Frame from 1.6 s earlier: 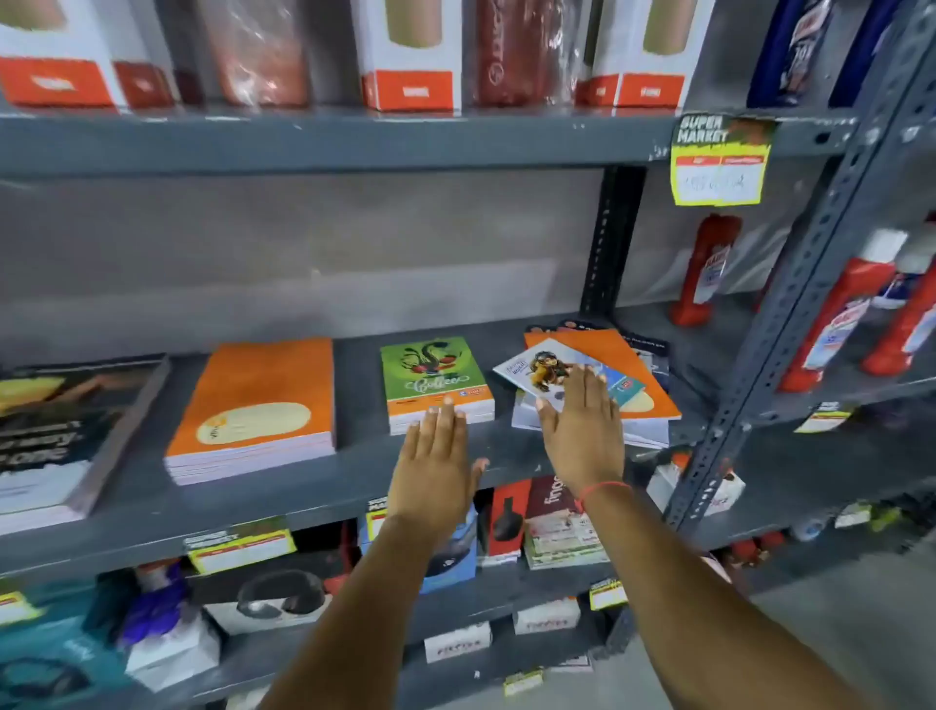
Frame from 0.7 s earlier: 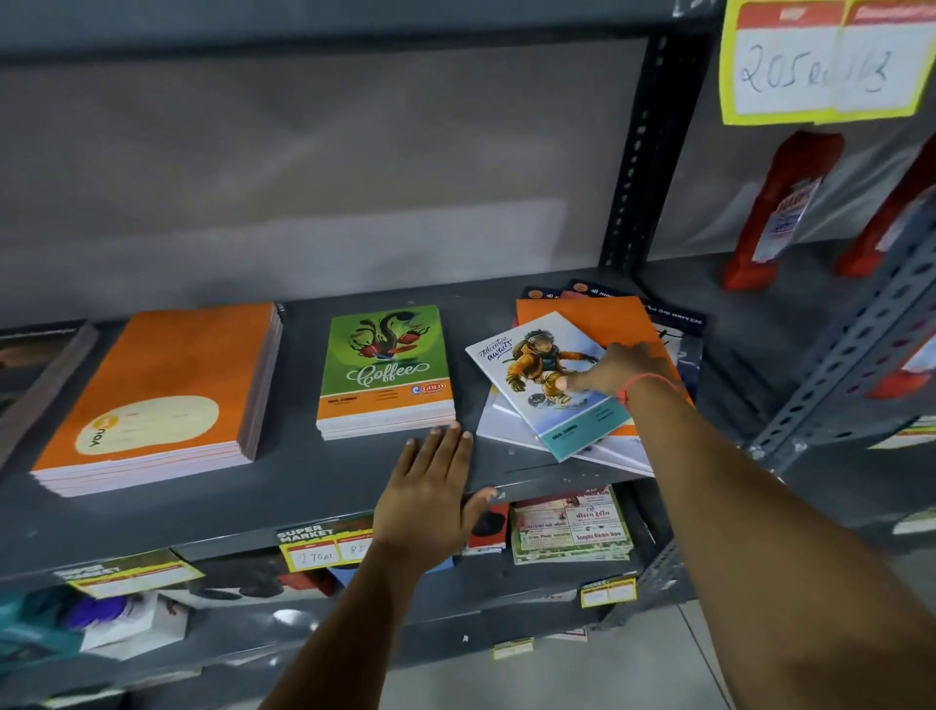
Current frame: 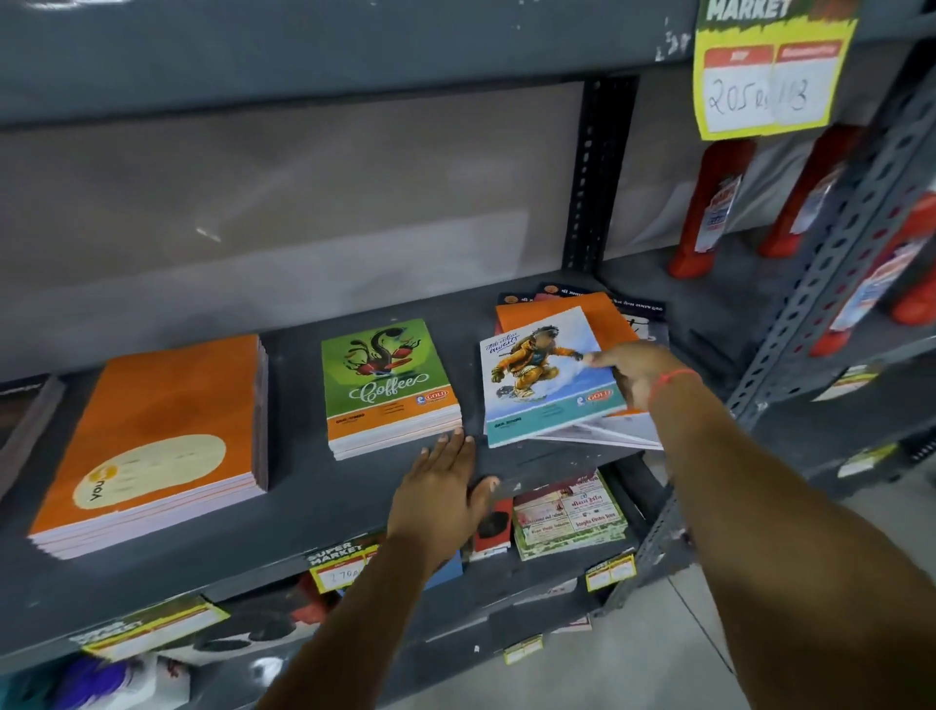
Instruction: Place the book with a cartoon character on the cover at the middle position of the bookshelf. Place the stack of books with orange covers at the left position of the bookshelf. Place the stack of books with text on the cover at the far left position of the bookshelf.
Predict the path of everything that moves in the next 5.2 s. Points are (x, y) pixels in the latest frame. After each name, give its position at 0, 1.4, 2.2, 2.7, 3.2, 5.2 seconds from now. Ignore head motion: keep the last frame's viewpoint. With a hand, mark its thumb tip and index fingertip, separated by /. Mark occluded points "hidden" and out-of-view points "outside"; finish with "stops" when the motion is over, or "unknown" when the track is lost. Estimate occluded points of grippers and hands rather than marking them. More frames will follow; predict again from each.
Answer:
small notebook with cartoon character cover: (547, 375) (374, 378) stops
orange notebook: (597, 322) (586, 356) (593, 358) (432, 319) (135, 411) (161, 428)
"Present is a gift" notebook: (643, 322) (643, 322) (643, 322) (643, 322) (643, 322) (600, 357)
left hand: (496, 472)/(472, 425) (448, 493)/(440, 482) (546, 397)/(557, 402) (360, 380)/(364, 372) (7, 489)/(26, 491) (534, 383)/(517, 375)
right hand: (599, 368)/(596, 375) (489, 337)/(499, 333) (664, 383)/(667, 383) (499, 332)/(503, 319) (209, 432)/(198, 414) (655, 387)/(664, 401)

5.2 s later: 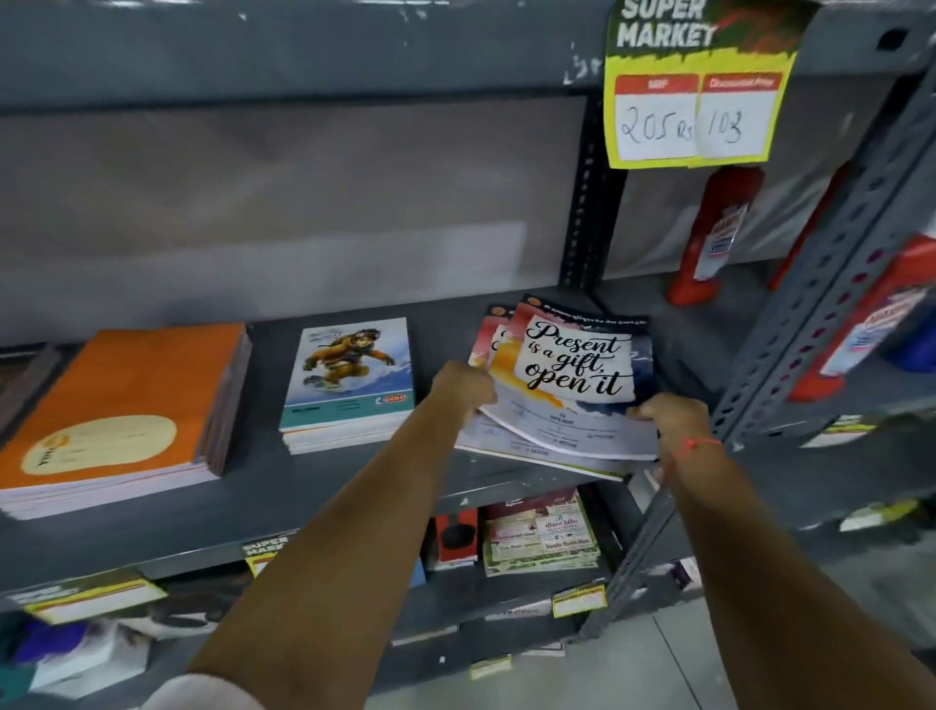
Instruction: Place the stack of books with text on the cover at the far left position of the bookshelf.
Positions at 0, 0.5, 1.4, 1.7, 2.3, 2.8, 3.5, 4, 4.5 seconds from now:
"Present is a gift" notebook: (570, 378) (414, 342) outside outside outside stops
"Present is a gift" notebook: (490, 366) (490, 366) (490, 366) (490, 366) (490, 366) (533, 385) (537, 368) (148, 359) outside
left hand: (493, 397)/(481, 388) (274, 404)/(248, 398) outside outside (55, 357)/(98, 362) (458, 433)/(455, 429) (453, 404)/(451, 405) (43, 427)/(34, 428) outside
right hand: (624, 415)/(633, 430) (440, 371)/(457, 361) outside outside (210, 329)/(222, 328) (606, 446)/(615, 441) (622, 404)/(626, 391) (255, 408)/(259, 388) outside

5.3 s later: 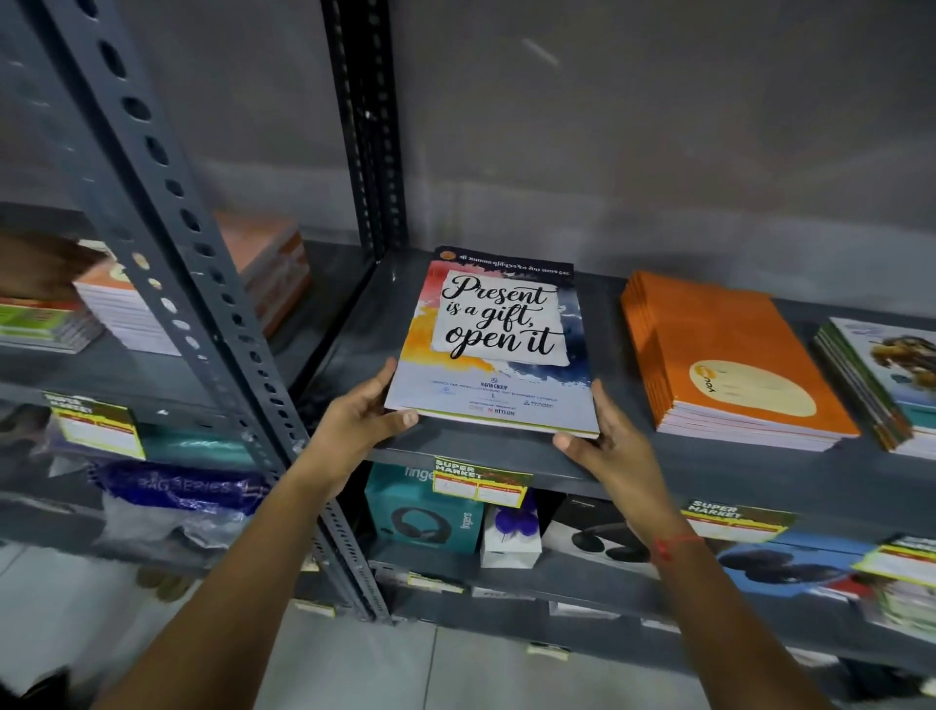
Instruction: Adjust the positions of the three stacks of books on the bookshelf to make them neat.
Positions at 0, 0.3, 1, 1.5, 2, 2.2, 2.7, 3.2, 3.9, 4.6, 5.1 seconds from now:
"Present is a gift" notebook: (497, 340) (496, 335) (498, 329) (499, 327) (499, 324) (499, 324) (500, 324) (497, 323) (478, 323) stops
left hand: (412, 424)/(406, 362) (412, 418)/(401, 364) (412, 397)/(395, 360) (410, 396)/(393, 360) (408, 392)/(393, 360) (407, 389)/(392, 358) (407, 387)/(390, 357) (405, 389)/(390, 357) (416, 387)/(373, 357) (699, 419)/(663, 374) (701, 410)/(669, 371)
right hand: (551, 441)/(584, 377) (553, 433)/(585, 377) (550, 417)/(580, 373) (555, 419)/(584, 377) (555, 416)/(582, 377) (556, 417)/(589, 375) (560, 416)/(586, 377) (559, 415)/(586, 377) (628, 424)/(631, 387) (828, 430)/(825, 385) (825, 423)/(824, 385)

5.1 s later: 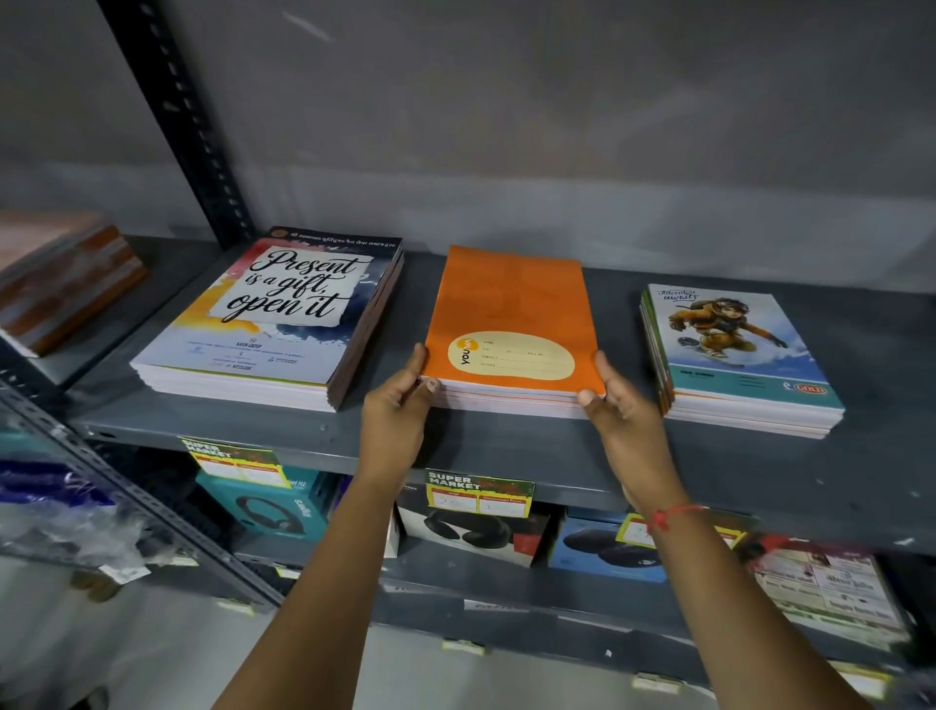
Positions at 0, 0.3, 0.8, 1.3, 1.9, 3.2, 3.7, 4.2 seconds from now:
small notebook with cartoon character cover: (736, 344) (736, 344) (736, 344) (736, 344) (736, 344) (679, 343) stops
orange notebook: (513, 319) (513, 319) (514, 315) (519, 310) (512, 314) (550, 315) stops
left hand: (436, 378)/(419, 341) (437, 379)/(420, 342) (436, 373)/(419, 347) (439, 369)/(423, 341) (435, 381)/(421, 352) (700, 395)/(662, 352) (701, 399)/(668, 357) (703, 399)/(675, 364)
right hand: (575, 388)/(595, 350) (573, 394)/(597, 350) (577, 391)/(595, 350) (584, 381)/(600, 345) (583, 388)/(595, 356) (815, 414)/(823, 374) (815, 413)/(824, 373) (825, 412)/(828, 375)

